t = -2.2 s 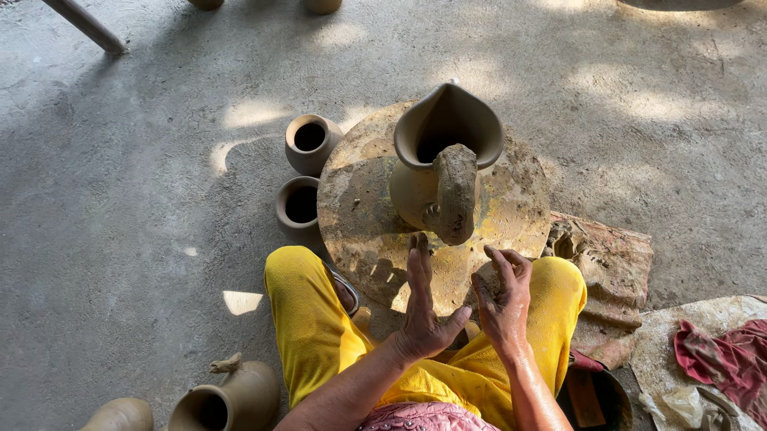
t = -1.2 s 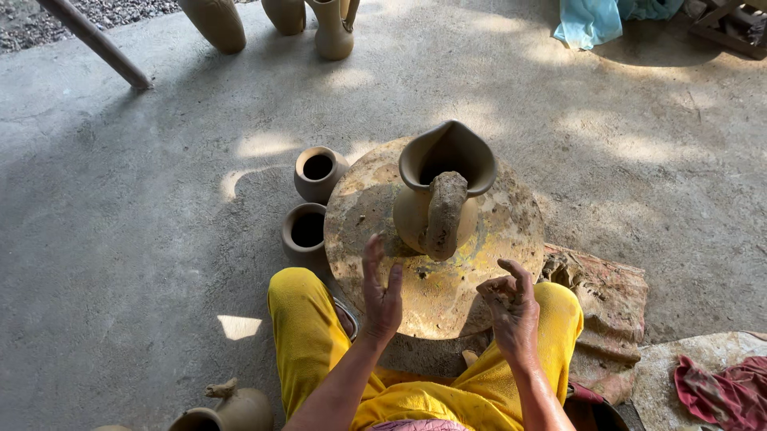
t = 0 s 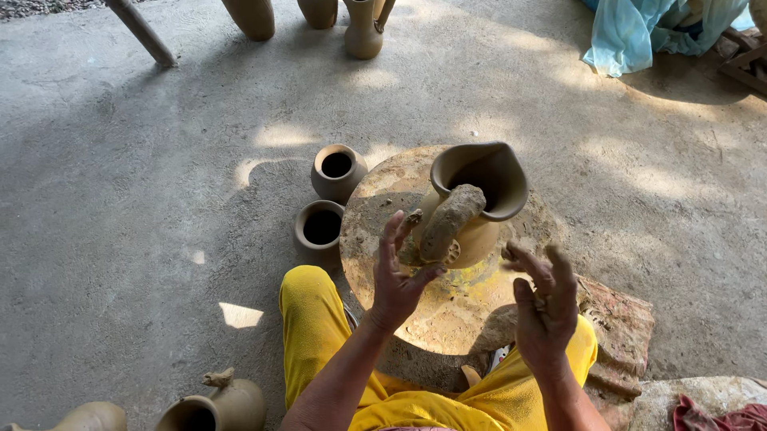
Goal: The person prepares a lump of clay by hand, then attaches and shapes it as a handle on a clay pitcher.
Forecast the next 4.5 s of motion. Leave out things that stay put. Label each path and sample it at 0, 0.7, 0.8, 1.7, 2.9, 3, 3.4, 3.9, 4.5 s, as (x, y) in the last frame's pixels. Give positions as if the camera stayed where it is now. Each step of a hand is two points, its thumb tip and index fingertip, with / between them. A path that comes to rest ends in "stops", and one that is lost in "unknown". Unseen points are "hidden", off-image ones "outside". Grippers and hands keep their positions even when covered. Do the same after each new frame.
left hand: (442, 269)/(398, 212) (401, 235)/(394, 191) (398, 238)/(390, 193) (414, 228)/(420, 194) (410, 230)/(424, 202) stops
right hand: (514, 283)/(541, 252) (484, 272)/(489, 254) (469, 253)/(500, 224) (436, 223)/(466, 191) (436, 225)/(465, 198) (439, 223)/(466, 198) (434, 235)/(466, 200) (445, 227)/(464, 198) (432, 225)/(477, 188)

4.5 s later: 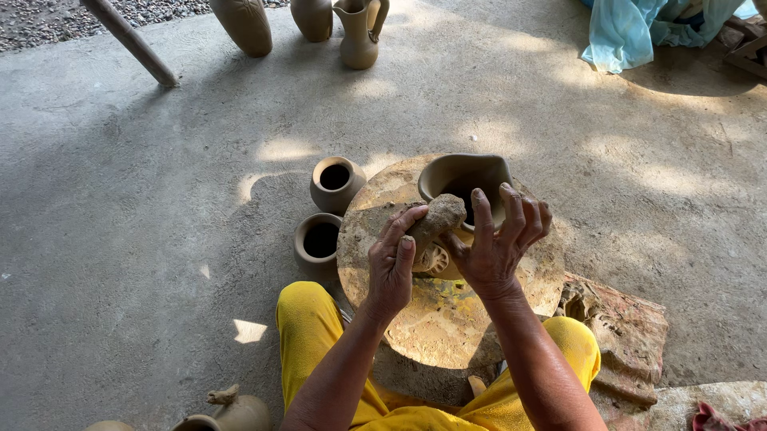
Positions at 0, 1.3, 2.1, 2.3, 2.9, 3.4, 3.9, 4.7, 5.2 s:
clay pitcher with thick rough handle: (457, 219) (475, 217) (485, 205) (482, 207) (471, 210) stops
left hand: (409, 236)/(423, 207) (424, 213)/(400, 172) (490, 236)/(477, 178) (504, 233)/(493, 177) (505, 212)/(503, 170) (520, 248)/(521, 165) (508, 244)/(525, 174) (517, 248)/(511, 175) (509, 219)/(504, 176)
right hand: (433, 230)/(478, 193) (497, 295)/(532, 284) (491, 264)/(517, 225) (505, 264)/(528, 225) (526, 258)/(544, 221) (527, 261)/(542, 223) stops

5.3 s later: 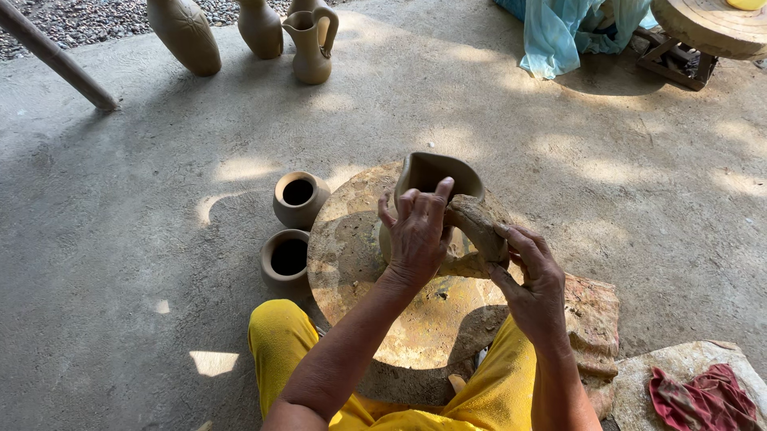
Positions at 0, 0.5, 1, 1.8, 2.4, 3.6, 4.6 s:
left hand: (454, 223)/(450, 181) (460, 262)/(437, 223) (452, 251)/(439, 198) (441, 243)/(439, 193) (418, 334)/(407, 310) (409, 337)/(402, 311) (444, 341)/(451, 325)
right hand: (487, 264)/(497, 230) (488, 263)/(501, 228) (488, 265)/(500, 229) (526, 263)/(532, 230) (484, 295)/(498, 260) (553, 248)/(555, 242) (551, 246)/(557, 238)

